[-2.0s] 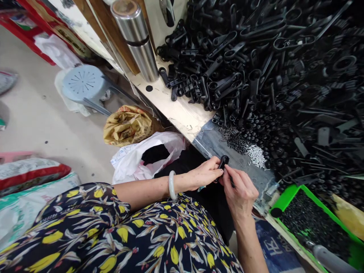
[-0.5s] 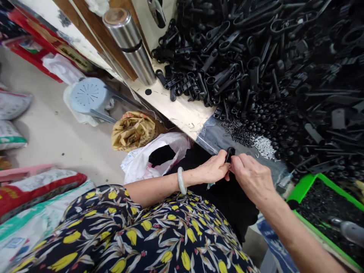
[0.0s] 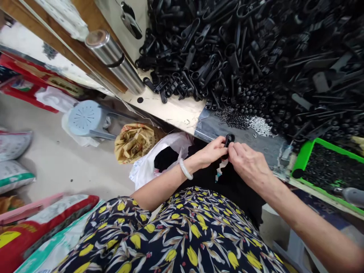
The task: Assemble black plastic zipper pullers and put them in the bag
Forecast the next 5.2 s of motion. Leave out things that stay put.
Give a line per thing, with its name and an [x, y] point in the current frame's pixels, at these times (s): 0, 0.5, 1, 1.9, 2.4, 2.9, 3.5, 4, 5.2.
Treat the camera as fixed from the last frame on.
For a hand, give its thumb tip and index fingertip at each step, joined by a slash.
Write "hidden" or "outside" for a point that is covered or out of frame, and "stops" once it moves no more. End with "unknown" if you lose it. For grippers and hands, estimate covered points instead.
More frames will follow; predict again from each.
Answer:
black plastic puller body with ring end: [228, 142] [230, 147] [229, 133] [240, 134] [245, 138] [243, 136] [247, 141] [246, 142] [225, 133]
flat black plastic cover piece: hidden hidden [332, 117] [249, 142] [244, 143] [242, 144] [245, 148] [245, 148] [227, 138]
left hand: [232, 152]/[229, 147] [239, 146]/[235, 148] [237, 136]/[231, 133] [245, 125]/[248, 129] [250, 134]/[251, 135] [252, 137]/[250, 137] [255, 144]/[253, 142] [251, 147]/[250, 143] [234, 131]/[229, 130]
right hand: [238, 154]/[231, 155] [264, 142]/[257, 136] [330, 111]/[326, 104] [255, 149]/[257, 140] [246, 155]/[254, 147] [244, 157]/[244, 150] [249, 145]/[247, 139] [249, 146]/[248, 143] [225, 147]/[222, 143]

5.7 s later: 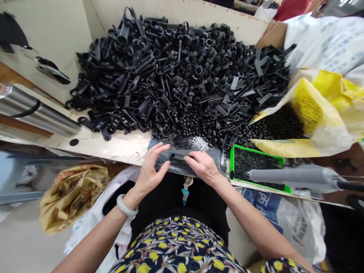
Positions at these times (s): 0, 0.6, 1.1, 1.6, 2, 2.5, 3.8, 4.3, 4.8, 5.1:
black plastic puller body with ring end: [178, 157] [190, 161] [193, 160] [192, 158] [190, 158] [181, 157] [192, 155] stops
left hand: [171, 162]/[170, 149] [189, 164]/[194, 162] [192, 161]/[194, 160] [191, 159]/[194, 157] [191, 160]/[194, 154] [188, 157]/[193, 160] [192, 157]/[193, 155] stops
right hand: [188, 161]/[183, 159] [229, 143]/[231, 139] [213, 144]/[211, 142] [207, 140]/[206, 141] [206, 140]/[207, 141] [195, 161]/[191, 158] [200, 153]/[198, 154] [200, 153]/[198, 154] [198, 158]/[196, 158] [197, 157]/[195, 157]

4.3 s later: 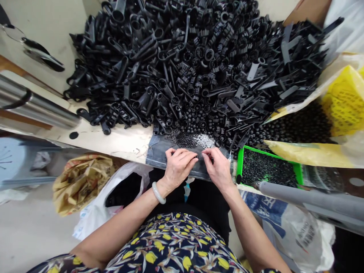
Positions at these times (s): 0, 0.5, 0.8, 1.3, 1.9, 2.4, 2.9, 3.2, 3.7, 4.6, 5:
left hand: [196, 159]/[197, 156] [197, 160]/[198, 156] [197, 160]/[199, 157] [197, 161]/[199, 158] [193, 160]/[197, 157] [195, 160]/[194, 159] [194, 160]/[195, 158] [191, 166]/[196, 150] [198, 161]/[197, 160] stops
right hand: [204, 154]/[202, 155] [202, 159]/[200, 158] [202, 158]/[199, 158] [202, 158]/[200, 158] [196, 161]/[195, 157] [199, 160]/[196, 156] [193, 159]/[195, 158] [194, 160]/[193, 156] [206, 158]/[204, 156] [199, 158]/[197, 160] [219, 202]/[215, 198]

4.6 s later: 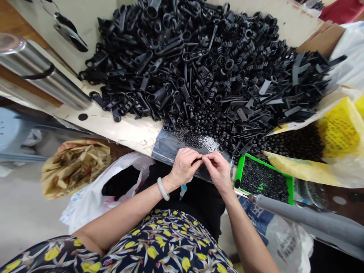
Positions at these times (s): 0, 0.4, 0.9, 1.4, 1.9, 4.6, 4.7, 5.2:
black plastic puller body with ring end: [200, 157] [201, 156] [202, 156] [203, 155] [203, 156] hidden hidden [183, 165]
gray electric screwdriver: [310, 218] [310, 218] [308, 192] [253, 159] [251, 158] hidden [297, 223] [297, 223]
left hand: [204, 160]/[202, 161] [204, 160]/[204, 160] [203, 160]/[204, 160] [202, 160]/[203, 161] [203, 160]/[203, 161] [161, 165]/[163, 164] [172, 172]/[174, 171] [171, 164]/[174, 163]
right hand: [205, 158]/[203, 160] [219, 202]/[216, 198] [263, 172]/[264, 167] [227, 148]/[228, 150] [224, 149]/[227, 150] unknown

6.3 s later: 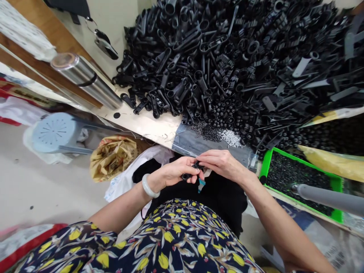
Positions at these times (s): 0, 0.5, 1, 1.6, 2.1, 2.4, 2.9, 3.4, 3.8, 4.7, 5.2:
black plastic puller body with ring end: [192, 170] [192, 171] [192, 169] [189, 138] [188, 139] [178, 144] [190, 151] [192, 157] [193, 159] [194, 159] [195, 161]
tiny metal spring: hidden hidden hidden hidden hidden hidden [209, 146] [208, 149] [209, 151] [209, 155] [210, 156]
left hand: [205, 174]/[204, 173] [205, 176]/[205, 176] [204, 173]/[203, 172] [193, 139]/[192, 137] [190, 138]/[192, 139] [193, 138]/[192, 142] [207, 145]/[205, 149] [209, 149]/[205, 153] [209, 152]/[205, 157] [211, 156]/[209, 157] [211, 156]/[209, 159]
right hand: [203, 164]/[194, 162] [204, 166]/[195, 165] [202, 164]/[194, 162] [223, 148]/[220, 144] [207, 140]/[204, 140] [204, 140]/[202, 141] [213, 148]/[213, 145] [212, 152]/[211, 150] [211, 153]/[210, 152] [212, 157]/[210, 155] [212, 157]/[211, 155]

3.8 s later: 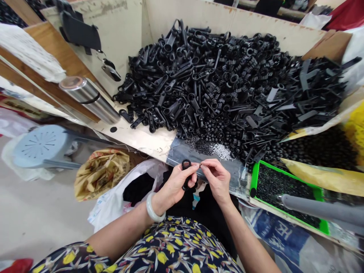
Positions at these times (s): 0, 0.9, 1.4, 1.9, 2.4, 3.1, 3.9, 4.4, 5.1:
black plastic puller body with ring end: [186, 172] [187, 173] [188, 174] [186, 173] [188, 175] [194, 179] [193, 175] [195, 176] [195, 171]
tiny metal spring: [201, 165] [201, 168] [202, 170] [199, 168] [200, 168] [207, 167] [199, 174] hidden hidden
left hand: [201, 165]/[197, 170] [203, 169]/[201, 170] [203, 169]/[201, 172] [201, 164]/[195, 171] [203, 165]/[196, 174] [201, 172]/[203, 173] [201, 179]/[201, 177] [200, 181]/[200, 178] [197, 181]/[197, 180]
right hand: [203, 166]/[202, 165] [204, 170]/[203, 168] [204, 170]/[203, 168] [202, 171]/[200, 164] [203, 169]/[201, 165] [209, 169]/[208, 167] [200, 176]/[198, 174] [200, 177]/[196, 175] [201, 173]/[199, 178]

